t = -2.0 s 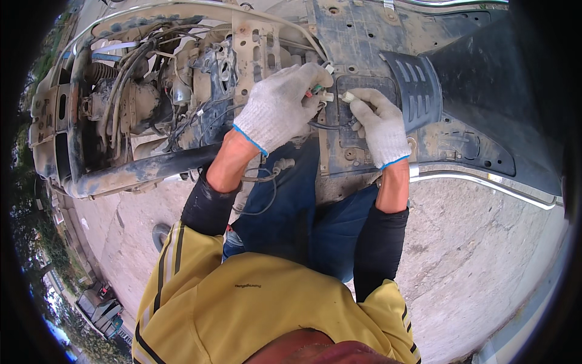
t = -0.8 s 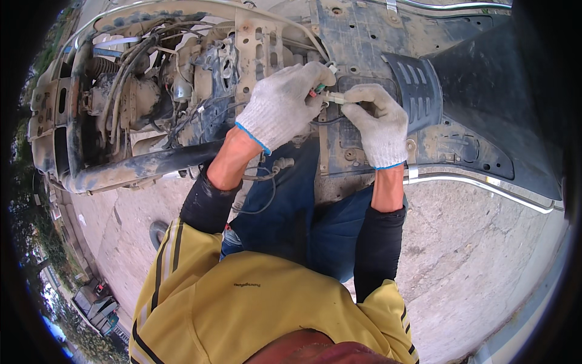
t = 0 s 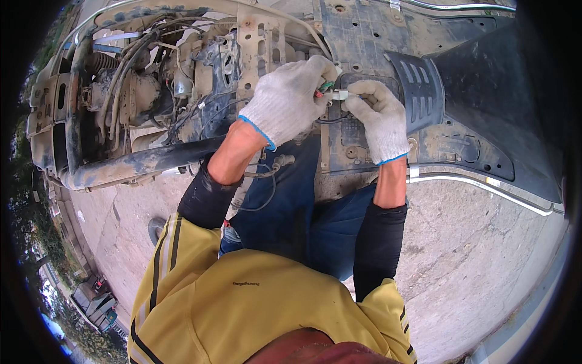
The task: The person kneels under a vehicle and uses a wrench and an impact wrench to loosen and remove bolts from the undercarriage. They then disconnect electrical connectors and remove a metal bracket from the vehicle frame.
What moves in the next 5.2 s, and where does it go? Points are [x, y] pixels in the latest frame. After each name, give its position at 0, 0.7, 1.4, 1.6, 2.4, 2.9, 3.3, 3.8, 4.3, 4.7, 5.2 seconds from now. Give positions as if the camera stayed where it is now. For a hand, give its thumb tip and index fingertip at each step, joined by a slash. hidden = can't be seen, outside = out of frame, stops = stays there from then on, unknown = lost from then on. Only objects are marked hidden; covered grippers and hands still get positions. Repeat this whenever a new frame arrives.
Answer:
white plastic electrical connector: [341, 95] [343, 94] [342, 96] [342, 97] [340, 99] [341, 99] [342, 100] [343, 102] [342, 104] [339, 107] [337, 102]
right hand: [350, 99]/[351, 89] [352, 99]/[350, 90] [353, 101]/[349, 90] [352, 102]/[349, 91] [351, 105]/[351, 94] [348, 104]/[347, 95] [348, 107]/[349, 96] [349, 106]/[350, 96] [347, 111]/[347, 100] [346, 114]/[344, 103] [344, 110]/[340, 100]

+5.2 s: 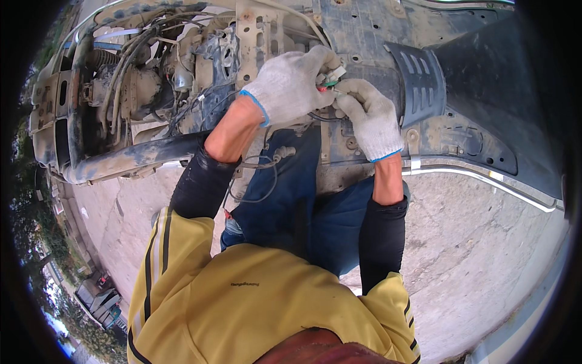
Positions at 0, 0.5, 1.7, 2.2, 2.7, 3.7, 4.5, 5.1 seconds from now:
left hand: [327, 91]/[329, 64] [328, 91]/[330, 63] [326, 89]/[329, 65] [328, 89]/[328, 65] [329, 89]/[329, 64] [329, 90]/[330, 67] [324, 84]/[328, 65] [302, 87]/[303, 63]
right hand: [345, 101]/[340, 91] [338, 97]/[339, 92] [348, 102]/[344, 95] [344, 101]/[343, 97] [344, 100]/[343, 92] [343, 102]/[343, 94] [338, 94]/[341, 92] [351, 91]/[355, 78]

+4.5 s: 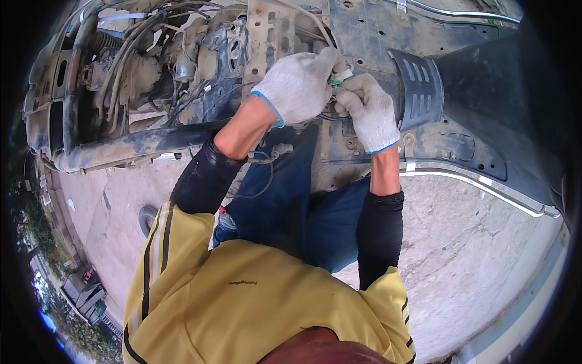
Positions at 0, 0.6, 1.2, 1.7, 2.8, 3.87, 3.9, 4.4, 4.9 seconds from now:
thin black cable: hidden [213, 92] [213, 92] [233, 92] [232, 95] [220, 107] [221, 106] [228, 107] [197, 108]
dusty cable with red plug: hidden hidden hidden hidden [217, 191] [151, 213] [157, 210] [184, 158] hidden
left hand: [327, 84]/[333, 66] [307, 85]/[311, 62] [248, 172]/[246, 166] [200, 162]/[199, 154] [207, 173]/[208, 163] [139, 196]/[147, 175] [144, 195]/[150, 170] [176, 152]/[174, 142] [197, 146]/[194, 142]
right hand: [340, 95]/[342, 93] [352, 93]/[356, 81] [343, 88]/[348, 83] [284, 103]/[296, 81] [308, 92]/[316, 74] [298, 119]/[298, 92] [297, 121]/[297, 93] [295, 121]/[295, 107] [283, 95]/[284, 82]

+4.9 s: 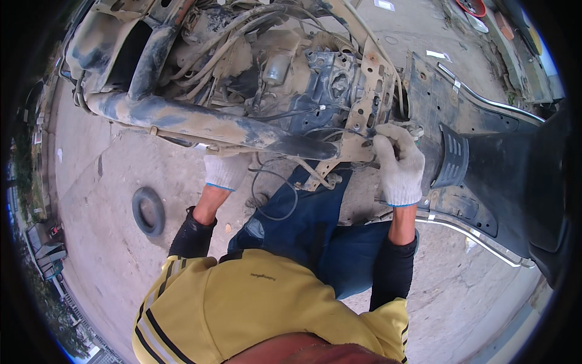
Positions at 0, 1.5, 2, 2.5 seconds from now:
thin black cable: [347, 130] [321, 66] [343, 100] hidden
left hand: [250, 148]/[245, 143] [244, 185]/[243, 172] [330, 109]/[335, 92] [320, 75]/[312, 66]
right hand: [378, 140]/[379, 129] [349, 67]/[345, 60] [352, 107]/[344, 97] [387, 89]/[384, 82]

